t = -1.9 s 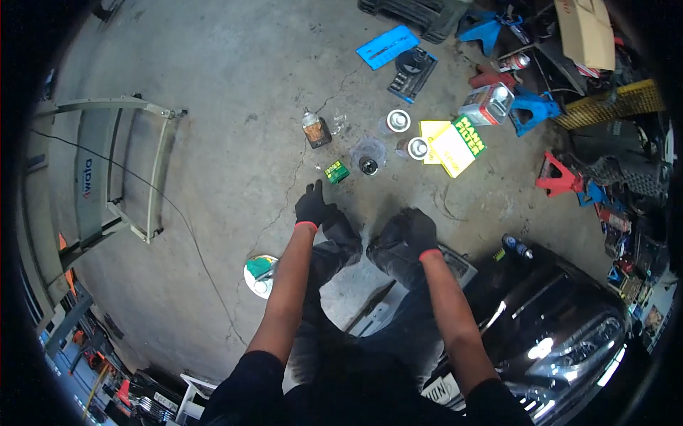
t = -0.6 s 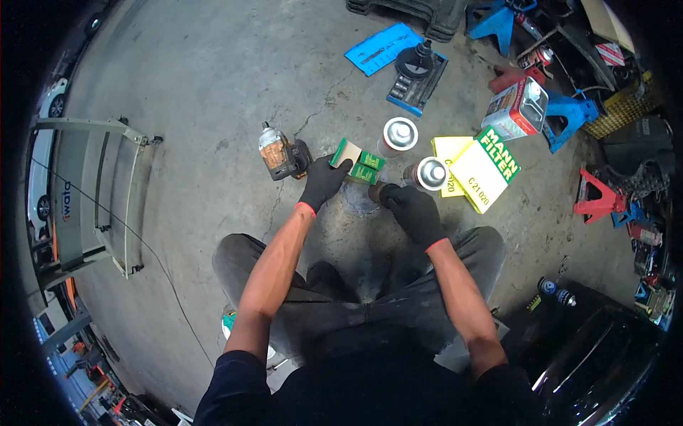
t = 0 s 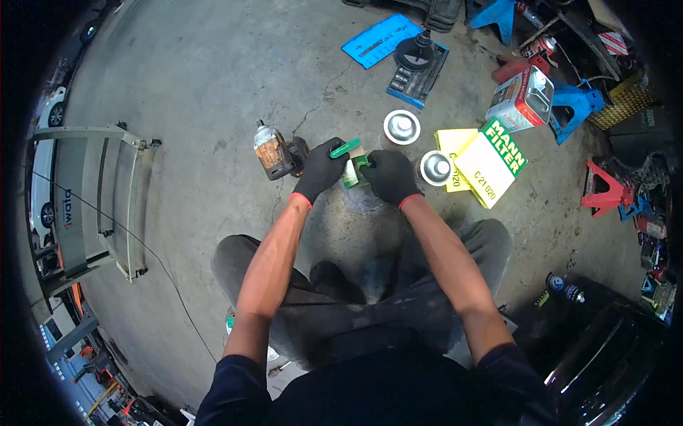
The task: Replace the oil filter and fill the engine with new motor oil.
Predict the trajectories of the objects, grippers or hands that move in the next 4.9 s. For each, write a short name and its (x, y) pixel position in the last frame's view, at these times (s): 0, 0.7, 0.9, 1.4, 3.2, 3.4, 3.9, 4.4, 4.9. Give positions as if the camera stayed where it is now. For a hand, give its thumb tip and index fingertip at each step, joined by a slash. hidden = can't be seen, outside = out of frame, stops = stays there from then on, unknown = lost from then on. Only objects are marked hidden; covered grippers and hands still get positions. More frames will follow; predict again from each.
small green and yellow oil filter box: (354, 167) (374, 155) (397, 135) (356, 149) (356, 149) (356, 149) (360, 152) (360, 149) (360, 157)
used dark oil filter cartridge: hidden hidden hidden (411, 170) hidden hidden hidden (380, 186) (386, 191)
left hand: (348, 157)/(345, 149) (366, 144)/(359, 128) (388, 120)/(385, 116) (254, 275)/(255, 271) (347, 166)/(354, 155) (335, 165)/(343, 159) (350, 141)/(342, 129) (352, 145)/(338, 134) (349, 156)/(341, 140)
right hand: (365, 166)/(371, 160) (383, 177)/(396, 165) (393, 164)/(399, 150) (406, 132)/(418, 138) (366, 157)/(374, 161) (366, 158)/(373, 161) (369, 160)/(377, 165) (390, 190)/(391, 191) (406, 196)/(408, 188)

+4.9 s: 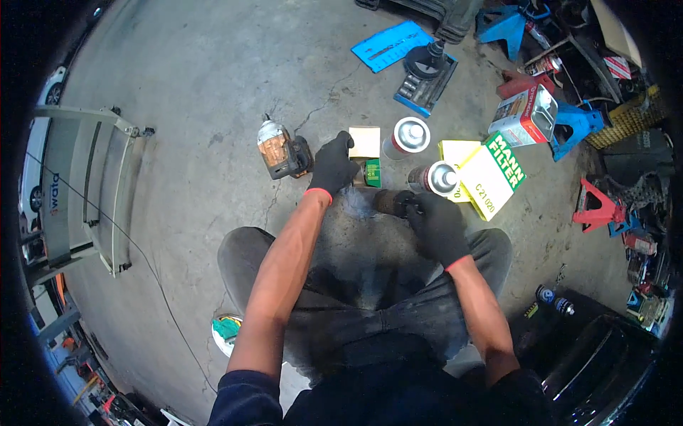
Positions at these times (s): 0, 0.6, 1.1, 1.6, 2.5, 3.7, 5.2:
small green and yellow oil filter box: (367, 165) (368, 158) (372, 155) (377, 136) (412, 176) (463, 108) (459, 106)
used dark oil filter cartridge: (393, 202) (399, 176) (382, 200) (375, 195) stops
left hand: (354, 163)/(348, 146) (362, 159)/(356, 144) (367, 174)/(360, 139) (375, 147)/(344, 90) (387, 122)/(400, 113) (359, 180)/(353, 157) (420, 74)/(402, 63)
right hand: (412, 209)/(415, 201) (430, 186)/(436, 176) (395, 201)/(399, 199) (408, 153)/(418, 141) (418, 162)/(409, 146) (467, 108)/(481, 110) (443, 396)/(452, 386)

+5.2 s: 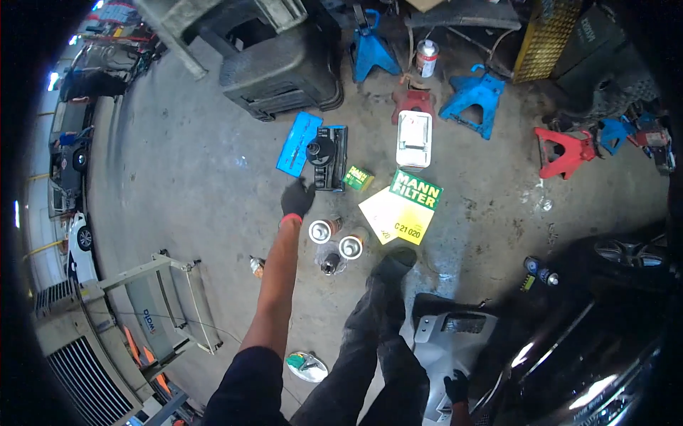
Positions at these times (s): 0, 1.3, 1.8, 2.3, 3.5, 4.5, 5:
black plastic funnel: (320, 150) (576, 385) outside outside hidden hidden hidden
black oil filler cap: hidden hidden (603, 416) (603, 416) hidden (622, 390) hidden

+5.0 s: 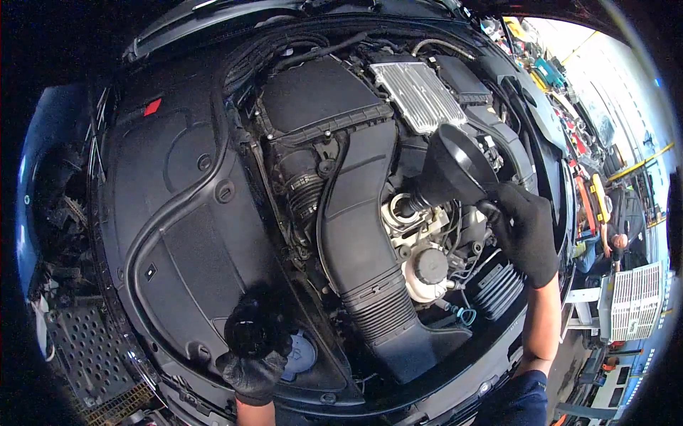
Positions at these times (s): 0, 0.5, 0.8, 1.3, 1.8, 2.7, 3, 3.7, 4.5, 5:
black plastic funnel: (450, 170) (436, 176) (415, 184) (404, 171) (414, 178) stops
black oil filler cap: (254, 327) (256, 323) (264, 314) (277, 303) (288, 287) (324, 384) (277, 412) outside outside outside
left hand: (219, 334)/(241, 300) (221, 357)/(243, 299) (231, 349)/(247, 299) (238, 342)/(256, 284) (230, 324)/(254, 288) outside outside outside outside (417, 420)/(420, 419)
right hand: (487, 209)/(489, 195) (476, 222)/(464, 205) (460, 233)/(444, 208) (442, 207)/(433, 171) (440, 221)/(446, 154) outside outside outside outside outside

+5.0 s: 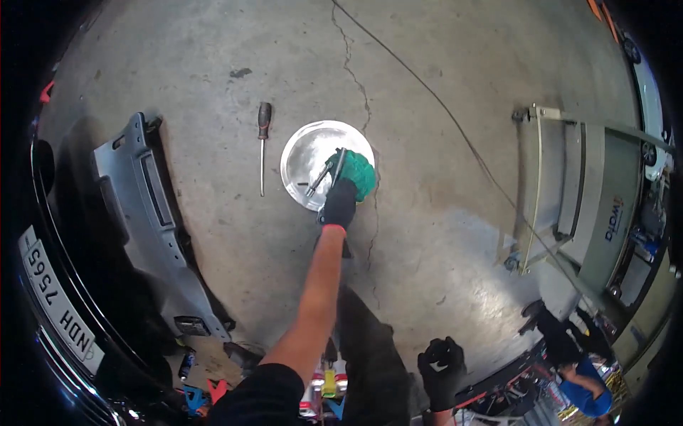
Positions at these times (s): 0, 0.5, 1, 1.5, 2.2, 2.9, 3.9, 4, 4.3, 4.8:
black oil filler cap: (440, 355) (437, 349) (443, 374) hidden hidden hidden hidden hidden hidden hidden
round green, yellow and navy rag: (354, 174) (368, 177) (304, 197) hidden outside hidden hidden hidden hidden hidden
left hand: (347, 190)/(347, 182) (371, 216)/(365, 200) (279, 210)/(293, 195) unknown
right hand: (420, 357)/(444, 338) (422, 351)/(445, 335) (425, 371)/(454, 355) unknown

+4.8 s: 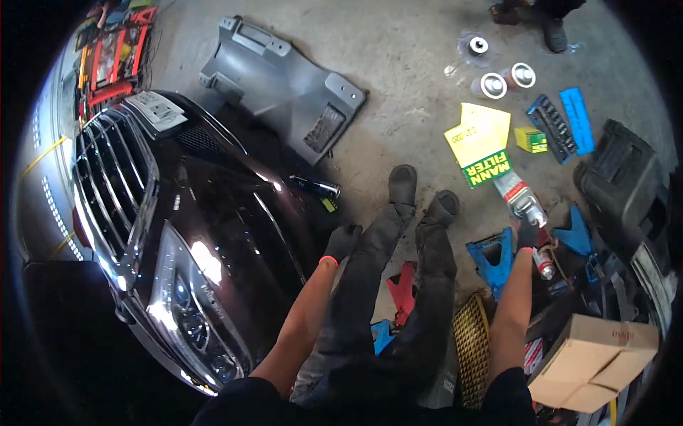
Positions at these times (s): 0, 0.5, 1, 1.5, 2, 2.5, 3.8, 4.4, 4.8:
red and silver rectangular motor oil can: (521, 199) (511, 191) (509, 196) (433, 106) (402, 92) (406, 81) (399, 84) (399, 89) (407, 86)
black and blue additive can: (315, 186) (297, 182) (314, 187) (317, 132) (390, 109) (526, 202) hidden hidden (510, 202)
left hand: (361, 226)/(356, 226) (326, 176)/(321, 170) (323, 178)/(319, 182) (340, 137)/(314, 129) (406, 134)/(399, 116) (429, 110)/(422, 88) (412, 105)/(406, 86) (418, 106)/(412, 87) (413, 102)/(411, 85)
right hand: (516, 224)/(520, 210) (526, 209)/(528, 199) (521, 197)/(528, 207) (418, 111)/(437, 107) (402, 142)/(403, 96) (527, 193)/(535, 195) (405, 77)/(403, 70) (404, 77)/(403, 66) (410, 74)/(409, 68)

